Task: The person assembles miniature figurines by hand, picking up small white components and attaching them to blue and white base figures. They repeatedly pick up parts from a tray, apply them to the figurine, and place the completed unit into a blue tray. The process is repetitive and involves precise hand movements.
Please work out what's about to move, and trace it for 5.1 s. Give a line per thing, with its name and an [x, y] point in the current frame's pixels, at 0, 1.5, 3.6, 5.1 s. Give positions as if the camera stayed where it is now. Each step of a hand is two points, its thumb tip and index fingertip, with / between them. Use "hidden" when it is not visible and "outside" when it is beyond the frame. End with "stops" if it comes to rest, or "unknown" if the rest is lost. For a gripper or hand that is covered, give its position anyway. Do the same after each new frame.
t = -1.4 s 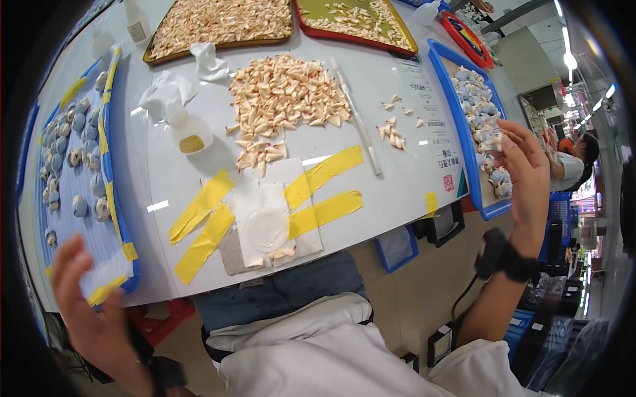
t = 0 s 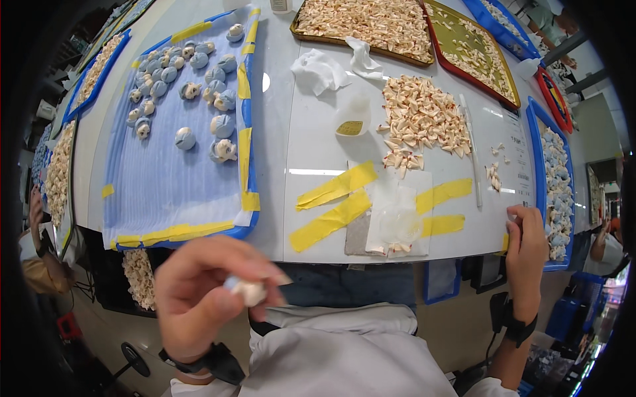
blue-haired figurine head: [246, 291] [338, 265] [348, 278] [364, 273]
small cream ear with red earring: hidden [420, 225] [344, 288] [350, 260]
left hand: [245, 323]/[248, 266] [349, 312]/[335, 246] [356, 308]/[321, 255] [364, 296]/[359, 245]
right hand: [517, 223]/[516, 215] [438, 226]/[440, 212] [481, 213]/[476, 201] [413, 292]/[432, 282]

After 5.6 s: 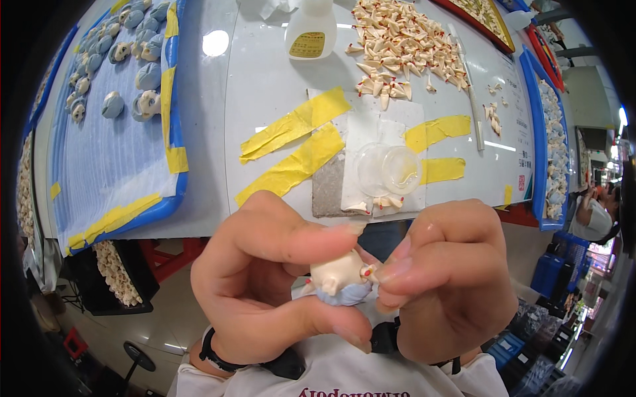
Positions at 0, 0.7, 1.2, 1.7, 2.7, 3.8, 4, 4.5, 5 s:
blue-haired figurine head: [339, 277] [540, 200] [564, 185] hidden hidden hidden hidden hidden hidden
blue-haired figurine head: [147, 103] [147, 103] [134, 115] [141, 239] [300, 253] [310, 248] [307, 237] [341, 266] [282, 275]
small cream ear with red earring: hidden hidden hidden [489, 121] [531, 172] [415, 173] [406, 186] [361, 284] [299, 286]
left hand: [361, 337]/[314, 240] [398, 304]/[403, 270] [129, 147]/[139, 106] [203, 337]/[131, 257] [314, 298]/[277, 204] [322, 309]/[296, 211] [335, 299]/[302, 192] [359, 322]/[334, 239] [338, 327]/[279, 242]
right hand: [381, 270]/[399, 274] [389, 337]/[416, 226] [564, 190]/[569, 172] [499, 131]/[499, 118] [543, 174]/[528, 158] [445, 172]/[446, 152] [439, 182]/[434, 154] [366, 285]/[393, 277] [513, 141]/[523, 133]

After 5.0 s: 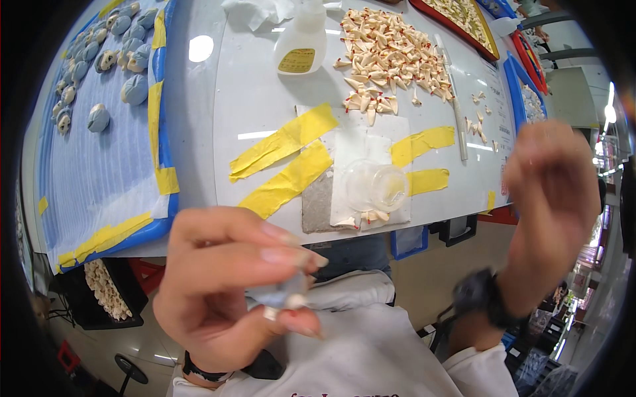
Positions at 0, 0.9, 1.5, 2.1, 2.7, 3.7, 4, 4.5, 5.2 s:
blue-haired figurine head: [279, 292] [301, 282] [321, 276] [333, 294] [395, 283] [550, 198] hidden hidden hidden
blue-haired figurine head: [98, 118] [98, 118] [98, 118] [98, 118] [98, 118] [98, 118] [98, 118] [98, 118] [68, 125]
small cream ear with red earring: [296, 302] [288, 306] [293, 277] [305, 299] [378, 301] hidden hidden hidden hidden
small cream ear with red earring: hidden [438, 195] [404, 204] [356, 291] [421, 274] hidden hidden hidden hidden
left hand: [334, 336]/[276, 262] [334, 356]/[296, 280] [351, 329]/[309, 232] [358, 350]/[314, 258] [371, 324]/[345, 296] [148, 292]/[150, 285] [148, 277]/[147, 269] [126, 283]/[124, 273] [97, 129]/[93, 110]
right hand: [497, 157]/[508, 150] [437, 201]/[456, 186] [418, 211]/[430, 201] [391, 274]/[380, 282] [374, 362]/[399, 241] [548, 202]/[555, 183] [511, 163]/[509, 135] [439, 86]/[438, 75] [464, 63]/[459, 57]

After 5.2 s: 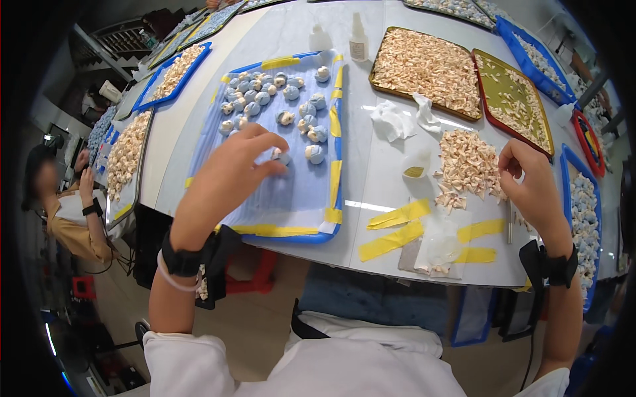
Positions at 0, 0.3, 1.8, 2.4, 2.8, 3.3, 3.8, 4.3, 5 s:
blue-haired figurine head: [280, 158] [244, 185] [395, 282] [368, 321] [356, 323] [345, 325] [335, 326] [388, 298] [413, 297]
small cream ear with red earring: hidden hidden [496, 268] [513, 268] [507, 281] [507, 273] [504, 268] [459, 248] [430, 299]
left hand: [280, 165]/[278, 151] [236, 177]/[251, 167] [406, 307]/[393, 266] [362, 347]/[377, 312] [306, 245]/[299, 234] [296, 243]/[289, 232] [331, 339]/[343, 322] [388, 310]/[398, 280] [415, 330]/[410, 277]
right hand: [511, 171]/[508, 167] [568, 213]/[560, 208] [496, 264]/[500, 262] [515, 271]/[520, 265] [516, 286]/[515, 274] [510, 272]/[516, 267] [504, 266]/[512, 262] [470, 257]/[476, 250] [434, 302]/[445, 298]

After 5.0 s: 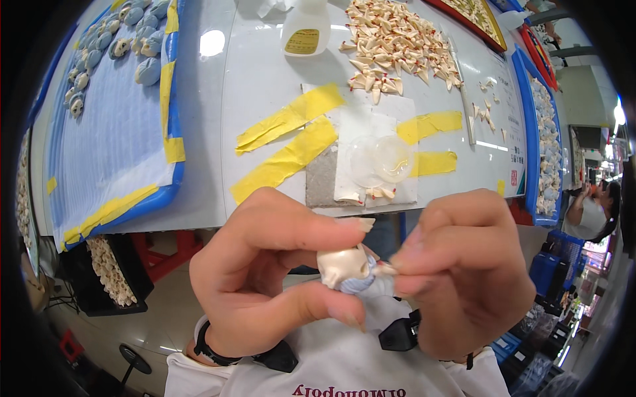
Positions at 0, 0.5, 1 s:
blue-haired figurine head: [347, 268] [316, 244] [283, 227]
left hand: [369, 337]/[331, 228] [346, 305]/[305, 234] [305, 269]/[263, 195]
right hand: [392, 272]/[413, 263] [498, 188]/[504, 169] [499, 132]/[503, 126]

